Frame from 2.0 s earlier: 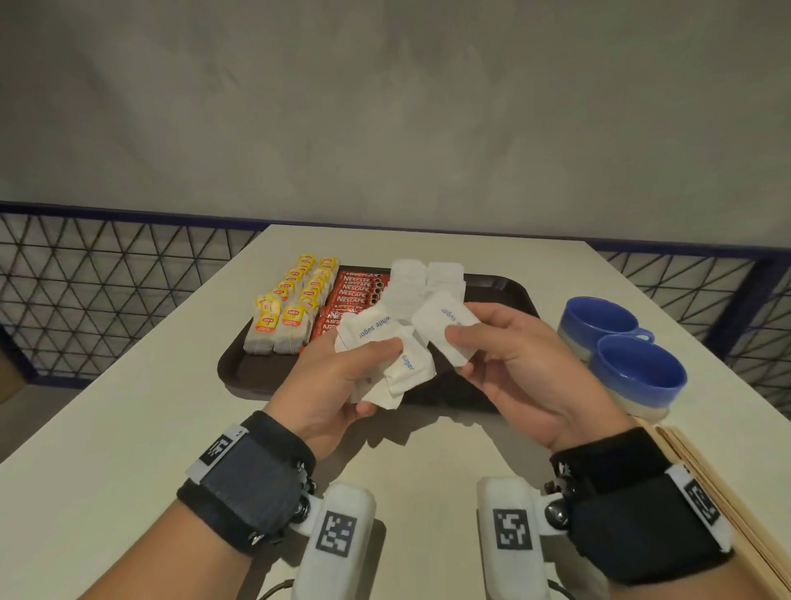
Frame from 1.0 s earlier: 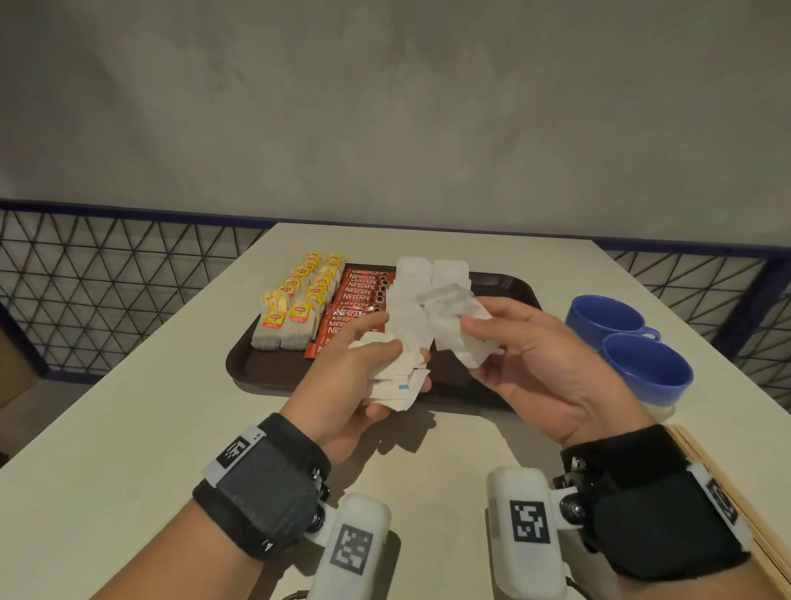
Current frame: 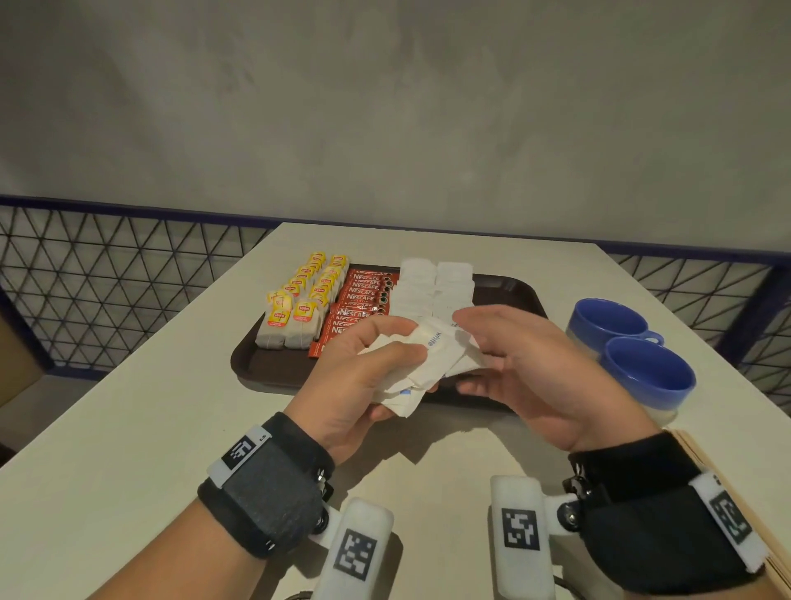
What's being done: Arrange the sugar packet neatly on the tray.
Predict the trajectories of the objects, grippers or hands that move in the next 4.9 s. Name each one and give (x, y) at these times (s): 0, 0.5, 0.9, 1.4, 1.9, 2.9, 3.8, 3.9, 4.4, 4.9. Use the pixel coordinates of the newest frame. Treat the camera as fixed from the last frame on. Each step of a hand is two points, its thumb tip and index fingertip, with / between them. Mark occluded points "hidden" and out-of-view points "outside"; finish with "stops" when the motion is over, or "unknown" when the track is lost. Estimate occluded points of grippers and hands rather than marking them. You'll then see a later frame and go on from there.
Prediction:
bunch of white sugar packets: (403, 375) (407, 393) (411, 409) (400, 381) (411, 390) (410, 395) (386, 356) stops
white sugar packet: (447, 348) (452, 346) (455, 341) (502, 307) (454, 332) (454, 345) (472, 343) (471, 345) (465, 343) (466, 341)
left hand: (421, 356)/(419, 335) (419, 331)/(434, 353) (418, 326)/(439, 377) (409, 335)/(424, 346) (424, 345)/(427, 355) (423, 346)/(431, 349) (375, 331)/(385, 323) stops
right hand: (455, 325)/(446, 321) (462, 341)/(454, 328) (466, 348)/(471, 340) (507, 298)/(509, 280) (469, 317)/(468, 308) (461, 349)/(460, 335) (461, 343)/(477, 335) (452, 349)/(473, 332) (448, 343)/(465, 333) (454, 346)/(466, 327)

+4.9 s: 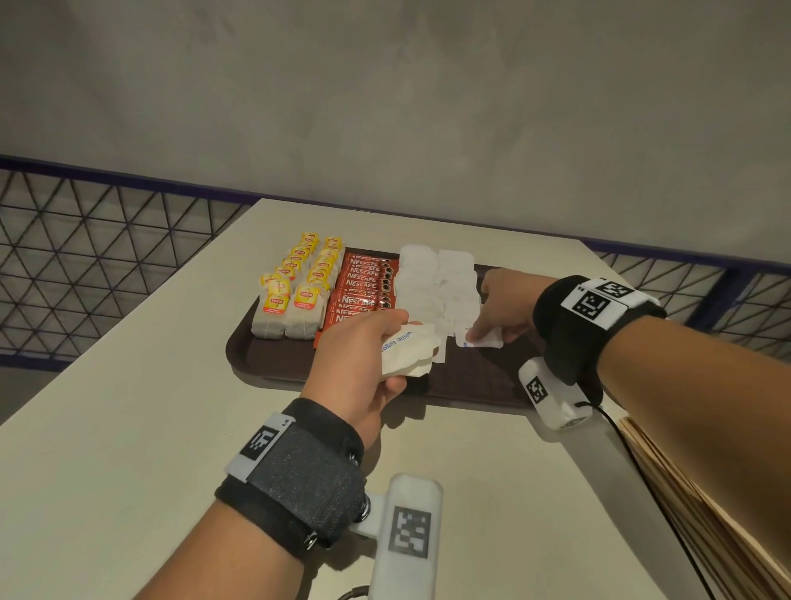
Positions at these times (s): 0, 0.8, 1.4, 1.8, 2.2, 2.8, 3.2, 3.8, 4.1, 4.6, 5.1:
bunch of white sugar packets: (409, 349) (404, 345) (426, 342) (434, 358) (434, 351) (423, 376) (430, 381) (442, 392) (444, 399) stops
white sugar packet: hidden hidden hidden (493, 334) (554, 343) (490, 355) (511, 330) (501, 331) (494, 334) (491, 337) (499, 339)
left hand: (400, 324)/(412, 315) (392, 330)/(400, 299) (436, 320)/(411, 284) (424, 345)/(434, 304) (437, 338)/(421, 300) (438, 335)/(447, 328) (451, 317)/(464, 337) (462, 337)/(472, 343) (470, 339)/(471, 346) (477, 342)/(471, 349) (476, 341)/(483, 350)
right hand: (467, 339)/(478, 320) (457, 337)/(468, 320) (483, 279)/(475, 297) (496, 338)/(498, 342) (547, 313)/(554, 320) (490, 377)/(472, 321) (506, 331)/(489, 319) (500, 329)/(479, 318) (488, 338)/(472, 324) (492, 337)/(488, 333) (503, 336)/(479, 324)

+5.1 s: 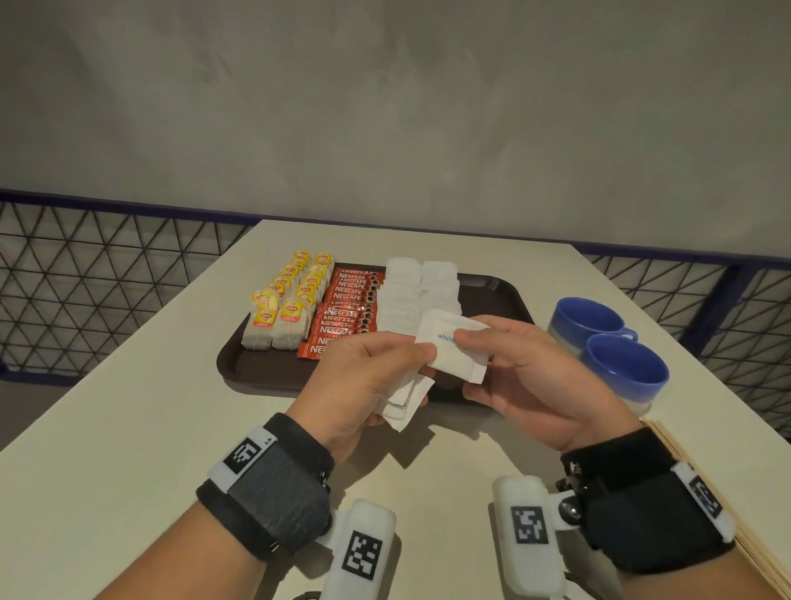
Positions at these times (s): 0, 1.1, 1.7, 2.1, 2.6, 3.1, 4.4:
bunch of white sugar packets: (405, 400) (373, 351) (375, 352) (374, 349) (374, 336) (378, 343) (397, 355)
left hand: (430, 346)/(437, 354) (370, 315)/(381, 308) (371, 316)/(381, 306) (359, 325)/(367, 300) (367, 345)/(353, 299) (372, 334)/(368, 299) (390, 336)/(376, 303)
right hand: (455, 341)/(436, 331) (440, 350)/(457, 337) (451, 354)/(460, 317) (443, 358)/(453, 308) (436, 353)/(452, 303) (437, 335)/(454, 302) (468, 343)/(452, 328)

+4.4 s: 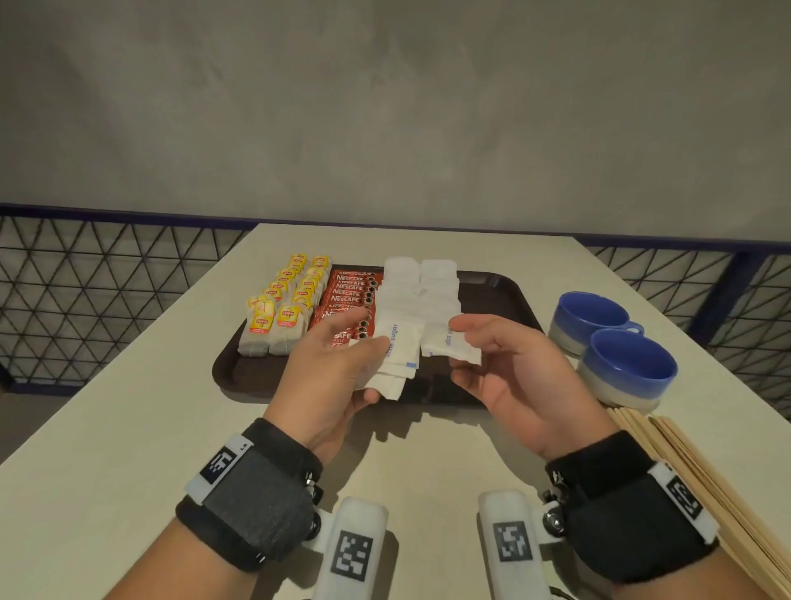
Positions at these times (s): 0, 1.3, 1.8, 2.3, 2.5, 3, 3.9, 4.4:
bunch of white sugar packets: (394, 358) (393, 395) (397, 384) (397, 379) (397, 379) (405, 392) (367, 351) (377, 359)
white sugar packet: (451, 340) (441, 361) (440, 351) (441, 349) (438, 347) (433, 351) (455, 342) (457, 361)
left hand: (385, 339)/(371, 304) (402, 343)/(414, 334) (407, 342)/(405, 324) (410, 351)/(410, 337) (409, 350)/(404, 336) (422, 359)/(419, 339) (354, 343)/(350, 306) (366, 348)/(365, 317)
right hand: (466, 343)/(449, 328) (433, 356)/(432, 338) (437, 344)/(432, 346) (439, 342)/(435, 346) (440, 346)/(433, 342) (438, 347)/(433, 338) (467, 332)/(454, 323) (454, 353)/(476, 332)

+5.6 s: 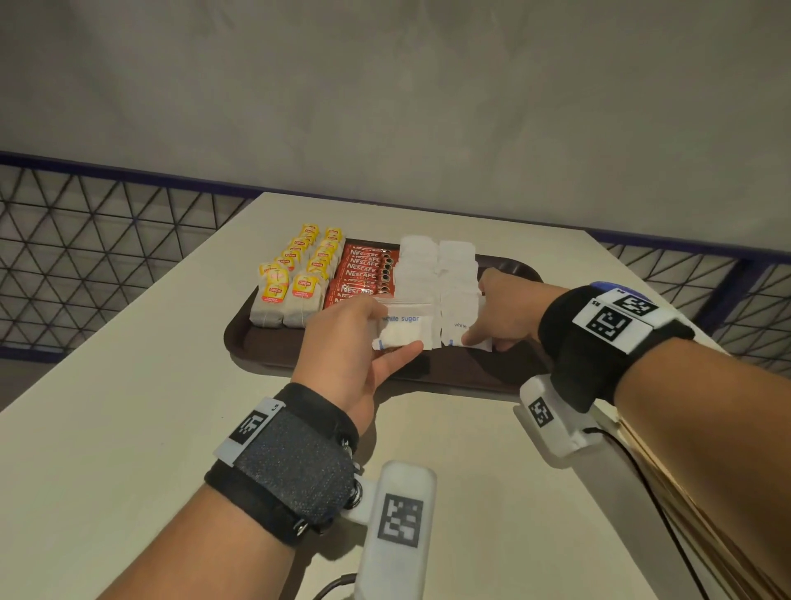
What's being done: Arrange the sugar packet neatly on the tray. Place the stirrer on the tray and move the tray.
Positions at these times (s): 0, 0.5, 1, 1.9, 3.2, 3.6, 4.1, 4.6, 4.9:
bunch of white sugar packets: (405, 325) (408, 312) (431, 295) (466, 303) (459, 336) (455, 332) (455, 332) (473, 335) (473, 335)
bundle of wooden stirrers: (682, 495) (682, 495) (682, 495) (682, 495) (682, 495) (682, 495) (682, 495) (682, 495) (735, 534)
left hand: (389, 312)/(396, 296) (385, 302)/(396, 279) (423, 310)/(432, 296) (407, 290)/(406, 291) (386, 296)/(387, 293) (387, 295)/(388, 292) (388, 292)/(387, 295) (445, 274)/(447, 274) (657, 404)/(656, 377)
right hand: (462, 339)/(475, 293) (483, 281)/(466, 270) (441, 297)/(440, 289) (470, 305)/(466, 290) (470, 350)/(469, 346) (466, 343)/(465, 341) (463, 344)/(464, 340) (632, 453)/(670, 444) (703, 554)/(741, 474)

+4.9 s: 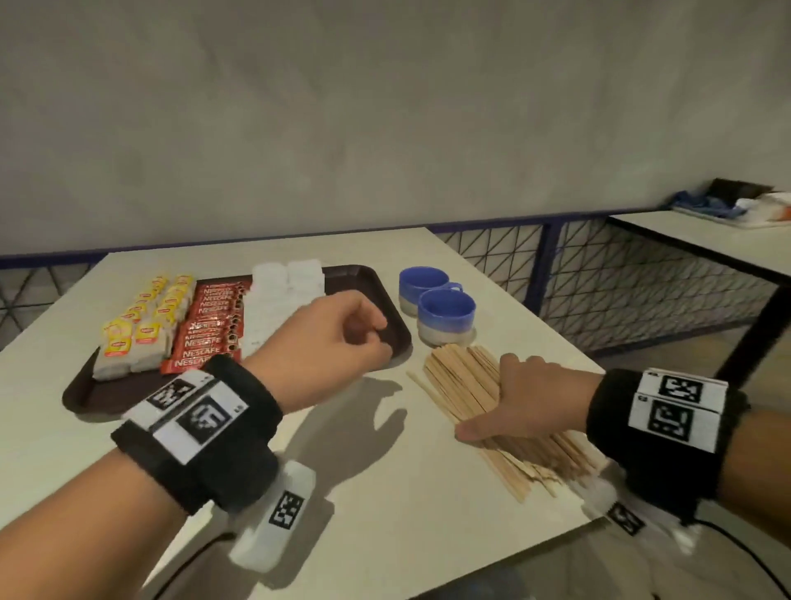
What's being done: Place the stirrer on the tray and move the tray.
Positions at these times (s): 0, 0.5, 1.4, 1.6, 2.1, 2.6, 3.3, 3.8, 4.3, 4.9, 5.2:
bundle of wooden stirrers: (504, 418) (435, 425) (351, 439) (344, 439) (351, 446) (346, 452) (315, 365) (302, 411) (300, 406) (309, 421) (299, 438)
left hand: (389, 344)/(388, 327) (432, 478)/(443, 398) (333, 477)/(322, 457) (341, 464)/(318, 457) (324, 486)/(314, 465) (318, 505)/(302, 484) (322, 245)/(280, 288) (396, 304)/(343, 337) (396, 298)/(338, 343) (347, 309)/(317, 344) (326, 323)/(341, 349)
right hand: (454, 433)/(498, 377) (469, 447)/(431, 402) (368, 463)/(359, 444) (366, 455)/(361, 443) (370, 469)/(350, 453) (364, 476)/(355, 459) (275, 418)/(289, 399) (253, 451)/(263, 437) (232, 445)/(249, 431) (239, 439)/(270, 432) (233, 427)/(241, 406)

